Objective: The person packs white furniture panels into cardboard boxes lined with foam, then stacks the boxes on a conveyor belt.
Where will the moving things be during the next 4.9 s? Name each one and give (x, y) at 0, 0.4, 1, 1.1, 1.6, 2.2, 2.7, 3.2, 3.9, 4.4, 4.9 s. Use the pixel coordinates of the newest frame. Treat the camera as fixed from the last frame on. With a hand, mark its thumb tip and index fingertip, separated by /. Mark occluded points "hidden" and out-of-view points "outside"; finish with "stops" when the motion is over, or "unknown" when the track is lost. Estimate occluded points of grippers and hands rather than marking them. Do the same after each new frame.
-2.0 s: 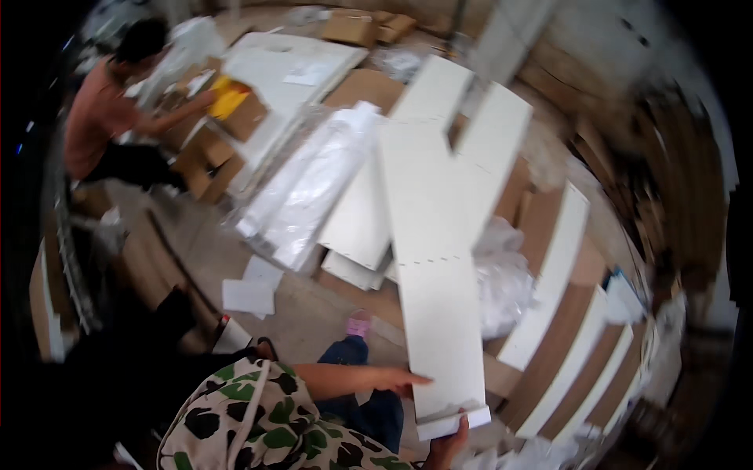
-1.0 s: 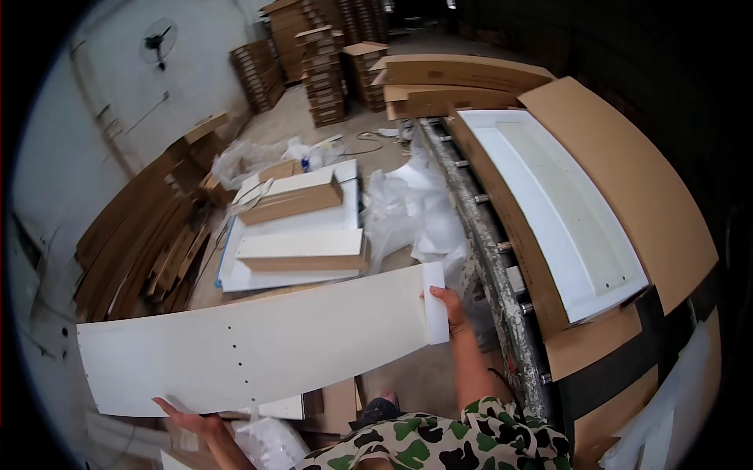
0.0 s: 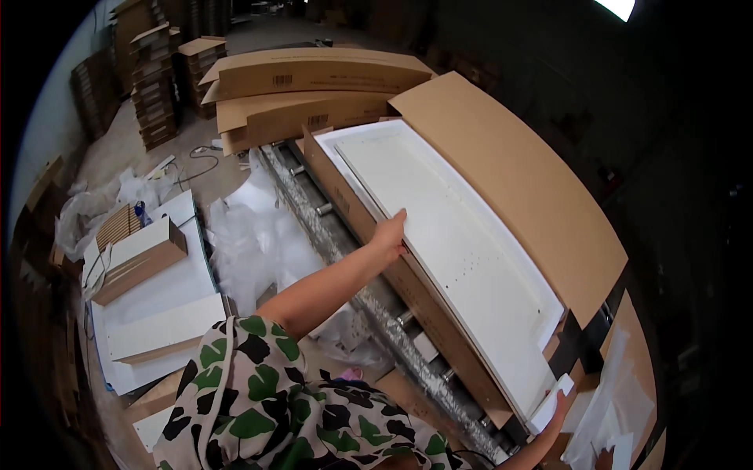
long white drilled panel: (453, 264) (443, 230) (434, 243) (436, 249) (416, 212) (389, 167) stops
small white foam block: (551, 403) (537, 355) (500, 349) (507, 355) (508, 368) (508, 374) (512, 374) hidden hidden hidden hidden
long printed cardboard box: (318, 73) (318, 73) (318, 73) (318, 73) (318, 73) (318, 73) (318, 73) (318, 73) (318, 73) (289, 74) (298, 80)
left hand: (401, 209)/(405, 219) (394, 203)/(399, 203) (424, 216)/(423, 214) (425, 237)/(430, 226) unknown
right hand: (562, 386)/(551, 385) (550, 337)/(539, 339) (506, 337)/(507, 344) (519, 336)/(527, 346) (509, 366)/(520, 363) (493, 386)/(498, 383) (517, 363)/(519, 360) (474, 280)/(475, 276) (299, 144)/(306, 140) (336, 99)/(347, 103) (330, 87)/(335, 100)

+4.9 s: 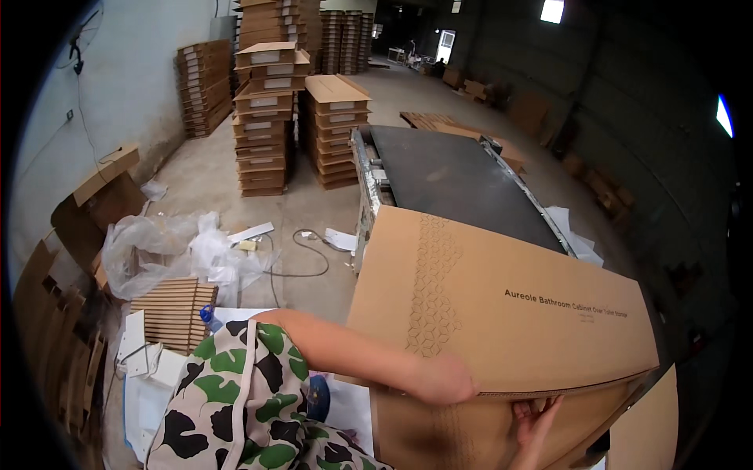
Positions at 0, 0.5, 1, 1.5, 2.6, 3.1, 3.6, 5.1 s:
long printed cardboard box: (506, 311) (409, 190) (425, 152) (425, 152) (425, 152) (425, 152) (425, 152) hidden
foam-lined printed cardboard box: (482, 432) (482, 432) (529, 424) (521, 399) (526, 330) (504, 319) (574, 249) outside
left hand: (447, 395)/(461, 385) (353, 207)/(351, 204) (390, 300)/(395, 300) (407, 321)/(413, 327) (450, 306)/(457, 298) (416, 286)/(429, 262) (569, 211)/(574, 180) (526, 383)/(526, 378)
right hand: (560, 395)/(548, 390) (474, 222)/(467, 225) (533, 469)/outside outside outside outside (534, 450)/(539, 447) outside/(261, 468)

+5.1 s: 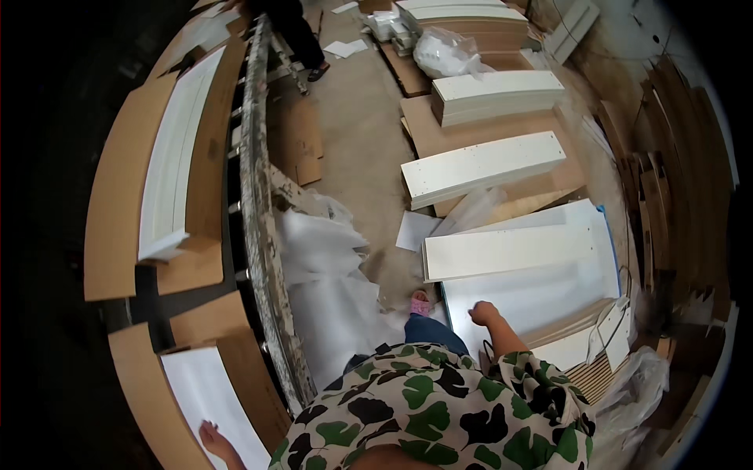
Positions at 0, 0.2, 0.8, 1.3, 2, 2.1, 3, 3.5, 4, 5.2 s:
long white drilled panels: (485, 164) (485, 164) (474, 155) (473, 175) (507, 243) (504, 248) (507, 246) (478, 239) (330, 294) (205, 412)
left hand: (222, 434)/(222, 433) (252, 295)/(249, 291) (396, 184)/(394, 178) (409, 193)/(405, 188) (462, 248)/(453, 246) (456, 252)/(449, 245) (455, 248)/(439, 246) (470, 213)/(443, 211) (225, 333)/(211, 341) outside
right hand: (459, 309)/(466, 312) (470, 299)/(473, 305) (430, 237)/(425, 243) (444, 204)/(435, 212) (474, 287)/(460, 292) (465, 292)/(449, 299) (479, 284)/(463, 289) (518, 263)/(506, 253) (501, 191)/(479, 185) (196, 322)/(207, 329)

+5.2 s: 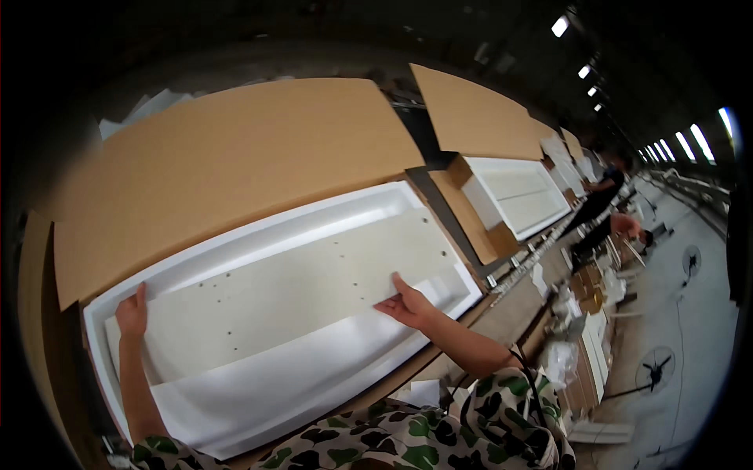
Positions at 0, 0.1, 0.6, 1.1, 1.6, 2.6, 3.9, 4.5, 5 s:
long white drilled panels: (282, 291) (299, 277) (286, 282) (283, 278) (290, 271) (319, 263) hidden hidden hidden
left hand: (141, 290)/(139, 295) (144, 284)/(141, 289) (210, 351)/(198, 321) (197, 355)/(182, 327) (191, 351)/(177, 324) (269, 315)/(264, 292) (563, 299)/(563, 297) (534, 290)/(528, 287) (557, 304)/(553, 303)
right hand: (398, 273)/(381, 279) (399, 267)/(382, 274) (383, 262)/(367, 268) (401, 260)/(396, 276) (387, 253)/(378, 265) (497, 467)/(493, 467) (523, 376)/(517, 381) (563, 389)/(559, 390) (552, 386)/(550, 387)

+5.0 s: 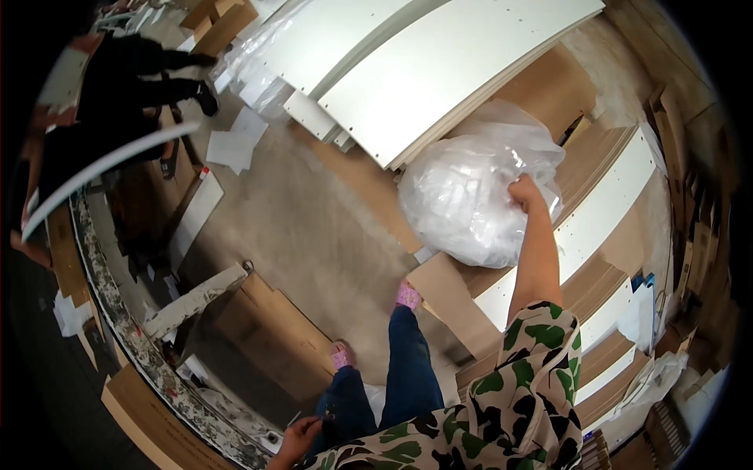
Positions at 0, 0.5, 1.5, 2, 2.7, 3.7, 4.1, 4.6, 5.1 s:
small white foam block: hidden hidden (475, 104) (332, 57) (369, 112) (401, 160) (386, 144) (420, 148) (423, 152)
long white drilled panels: (335, 29) (335, 29) (397, 7) (402, 9) (457, 33) (488, 97) (479, 82) (483, 83) (474, 81)
left hand: (318, 424)/(319, 420) (298, 341)/(302, 337) (319, 81)/(305, 61) (301, 67)/(291, 67) (363, 61)/(345, 81) (355, 169)/(345, 159) (335, 149)/(326, 131) (344, 159)/(334, 129) (351, 166)/(344, 145)
right hand: (509, 184)/(506, 178) (468, 218)/(479, 198) (478, 130)/(473, 128) (327, 71)/(354, 81) (364, 144)/(380, 142) (390, 188)/(406, 193) (372, 171)/(396, 178) (405, 174)/(416, 180) (415, 177)/(424, 183)

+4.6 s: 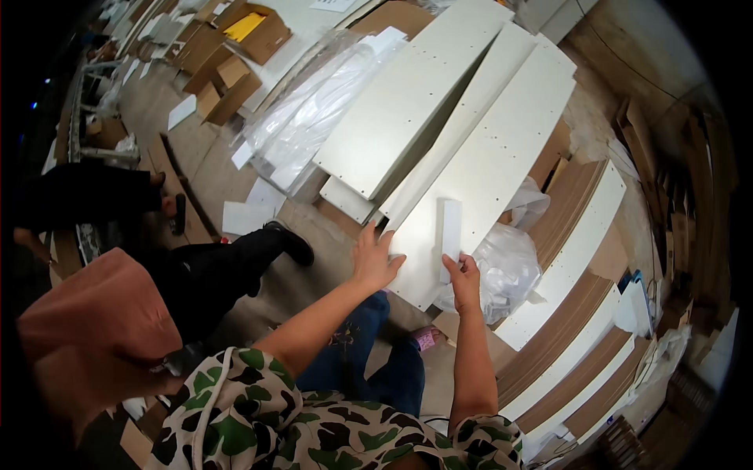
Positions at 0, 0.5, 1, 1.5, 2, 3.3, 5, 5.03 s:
small white foam block: (451, 235) (456, 242) (475, 333) (538, 460) outside outside outside outside
long white drilled panels: (488, 170) (481, 172) (516, 243) (549, 404) outside outside outside outside
left hand: (397, 251)/(387, 228) (404, 257)/(393, 238) (485, 181)/(474, 200) (560, 337)/(552, 329) outside/(588, 464) outside outside outside
right hand: (444, 258)/(449, 258) (455, 262)/(458, 263) (465, 360)/(483, 350) outside outside outside outside outside

